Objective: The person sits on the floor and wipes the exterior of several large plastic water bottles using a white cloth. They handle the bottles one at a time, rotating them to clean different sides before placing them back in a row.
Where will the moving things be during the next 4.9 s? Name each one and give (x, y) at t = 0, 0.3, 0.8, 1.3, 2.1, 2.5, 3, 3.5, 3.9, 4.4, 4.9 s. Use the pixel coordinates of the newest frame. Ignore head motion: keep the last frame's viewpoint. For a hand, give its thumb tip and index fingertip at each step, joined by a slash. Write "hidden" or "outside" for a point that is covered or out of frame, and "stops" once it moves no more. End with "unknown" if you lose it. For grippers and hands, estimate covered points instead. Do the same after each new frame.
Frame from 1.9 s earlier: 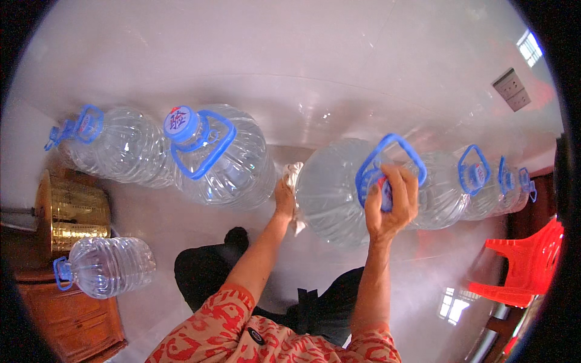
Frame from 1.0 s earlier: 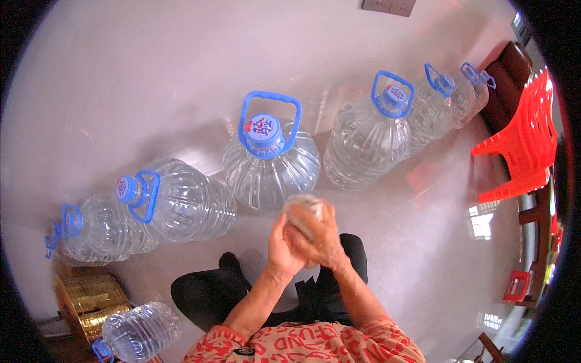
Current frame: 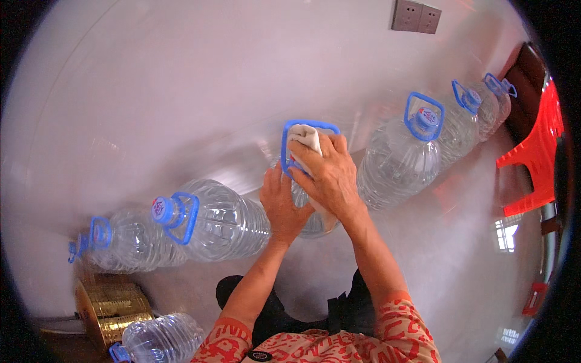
white cloth: (305, 142) (299, 173) (315, 148) (335, 145) (328, 181) (297, 149) (325, 190) (400, 133) (407, 181) (418, 164) (431, 157)
left hand: (320, 197)/(289, 165) (321, 199)/(294, 169) (327, 198)/(292, 166) (325, 198)/(294, 167) (322, 214)/(289, 166) (326, 215)/(295, 168) (321, 213)/(292, 168) (316, 214)/(288, 166) (310, 212)/(278, 164) (301, 211)/(268, 165) (398, 174)/(387, 139)
right hand: (302, 171)/(300, 152) (305, 199)/(296, 190) (311, 179)/(303, 166) (333, 157)/(327, 143) (325, 203)/(323, 178) (303, 176)/(293, 162) (322, 218)/(313, 210) (387, 155)/(387, 143) (397, 195)/(395, 184) (405, 188)/(405, 175) (420, 172)/(429, 154)

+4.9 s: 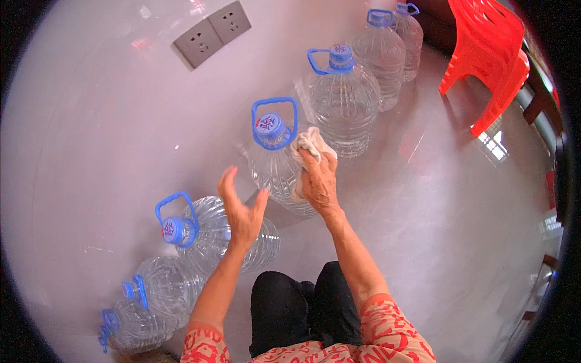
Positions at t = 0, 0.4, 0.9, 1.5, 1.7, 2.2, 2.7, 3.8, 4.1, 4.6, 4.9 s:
white cloth: (310, 150) (310, 138) (306, 133) (261, 121) (273, 145) (304, 152) (320, 151) (337, 177) (334, 189) (326, 174) (314, 126)
large clear water bottle with blue cap and handle: (284, 168) (285, 164) (288, 166) (295, 162) (295, 165) (293, 163) (285, 161) (293, 163) stops
left hand: (266, 194)/(235, 172) (289, 141)/(264, 125) (289, 145)/(269, 135) (281, 146)/(267, 139) (285, 150)/(269, 143) (291, 148)/(266, 135) (283, 146)/(257, 132) (283, 149)/(255, 132) (283, 146)/(256, 132) (289, 146)/(263, 133) (292, 145)/(266, 134)
right hand: (308, 170)/(304, 149) (314, 160)/(309, 142) (312, 150)/(302, 136) (273, 140)/(267, 130) (257, 131)/(259, 125) (295, 172)/(295, 151) (322, 156)/(325, 142) (339, 173)/(339, 167) (340, 184)/(339, 181) (314, 187)/(322, 173) (313, 136)/(310, 126)

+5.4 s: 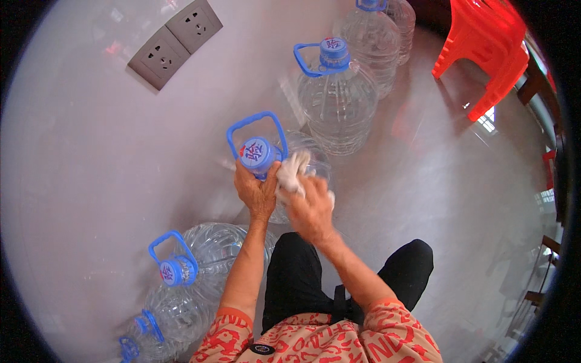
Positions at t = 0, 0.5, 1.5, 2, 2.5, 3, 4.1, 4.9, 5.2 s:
white cloth: (294, 172) (312, 131) (292, 143) (313, 161) (324, 171) (300, 168) (323, 159) (313, 171) (335, 178)
large clear water bottle with blue cap and handle: (287, 174) (291, 180) (294, 182) (294, 193) (296, 211) (294, 214) (294, 218) (294, 215) (302, 214)
left hand: (281, 162)/(256, 155) (285, 160)/(262, 151) (275, 157)/(248, 146) (259, 204)/(232, 187) (267, 237)/(234, 226) (265, 252)/(230, 240) (276, 248)/(234, 237) (276, 247)/(233, 238) (274, 243)/(235, 233)
right hand: (293, 192)/(291, 183) (310, 137)/(309, 127) (290, 169)/(288, 156) (318, 160)/(311, 154) (328, 171)/(323, 169) (301, 168)/(295, 170) (335, 186)/(328, 174) (324, 179)/(319, 170) (337, 180)/(333, 177)

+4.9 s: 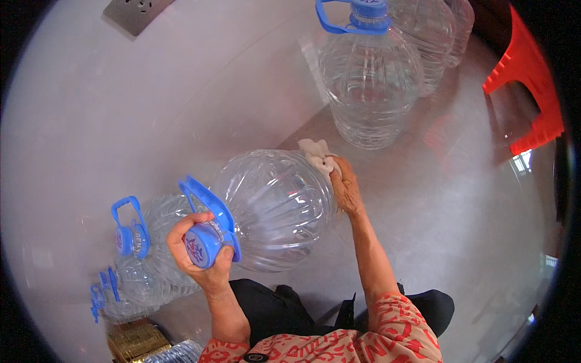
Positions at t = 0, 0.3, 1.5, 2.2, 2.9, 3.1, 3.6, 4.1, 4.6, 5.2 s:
white cloth: (319, 157) (346, 172) (226, 166) (243, 186) (274, 156) (290, 154) (315, 160) (277, 187) (334, 172) (277, 174)
large clear water bottle with blue cap and handle: (268, 211) (276, 209) (270, 218) (262, 219) (266, 215) (266, 213) (262, 211) (255, 210) (270, 189) (269, 165)
left hand: (231, 246)/(186, 220) (230, 240)/(188, 215) (245, 248)/(201, 227) (242, 254)/(199, 232) (243, 262)/(198, 246) (238, 258)/(194, 240) (226, 245)/(187, 225) (226, 245)/(184, 222) (238, 196)/(198, 170) (268, 119)/(235, 100)
right hand: (330, 170)/(327, 158) (348, 175)/(344, 170) (234, 203)/(222, 190) (247, 205)/(236, 190) (261, 150)/(265, 154) (283, 148)/(286, 151) (320, 154)/(313, 152) (285, 212)/(276, 186) (341, 160)/(335, 164) (276, 202)/(258, 182)

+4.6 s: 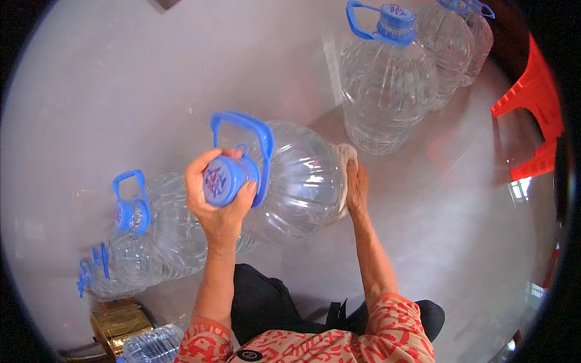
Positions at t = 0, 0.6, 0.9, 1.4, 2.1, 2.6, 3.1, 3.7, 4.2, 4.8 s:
white cloth: (343, 172) (293, 165) (297, 192) (240, 167) (265, 148) (247, 138) (246, 145) (280, 187) (248, 166) (276, 126)
large clear water bottle with blue cap and handle: (283, 180) (285, 156) (288, 145) (288, 145) (273, 162) (272, 166) (273, 160) (270, 165) (277, 165) (276, 158)
left hand: (253, 182)/(214, 150) (295, 108)/(262, 85) (250, 148)/(214, 115) (215, 163)/(216, 149) (251, 120)/(249, 109) (274, 167)/(254, 139) (251, 149)/(247, 134) (280, 172)/(285, 167) (256, 176)/(250, 162) (266, 109)/(273, 109)
right hand: (352, 160)/(345, 165) (288, 193)/(274, 171) (272, 215)/(251, 192) (264, 186)/(235, 144) (274, 124)/(258, 99) (277, 132)/(258, 107) (274, 123)/(259, 98) (273, 115)/(260, 90) (279, 114)/(268, 89) (270, 111)/(262, 84)

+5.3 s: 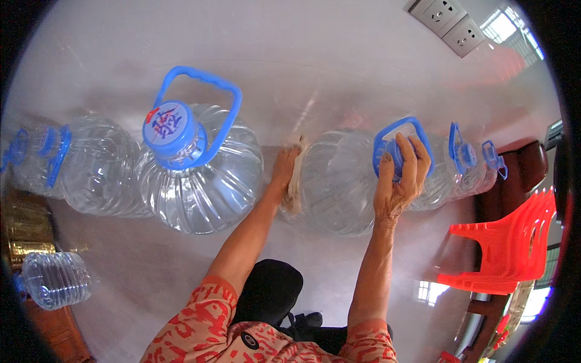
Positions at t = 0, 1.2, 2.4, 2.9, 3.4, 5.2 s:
white cloth: (296, 177) (288, 196) (369, 178) (387, 202) (387, 195) (370, 208)
large clear water bottle with blue cap and handle: (343, 181) (357, 181) (368, 183) (365, 188) (367, 189) (379, 199)
left hand: (300, 156)/(299, 152) (304, 214)/(303, 204) (319, 199)/(318, 158) (352, 195)/(348, 150) (350, 204)/(343, 151) (353, 219)/(336, 143)
right hand: (390, 159)/(403, 141) (392, 158)/(405, 142) (335, 201)/(341, 188) (370, 214)/(385, 206) (376, 208)/(391, 195) (377, 205)/(381, 196)

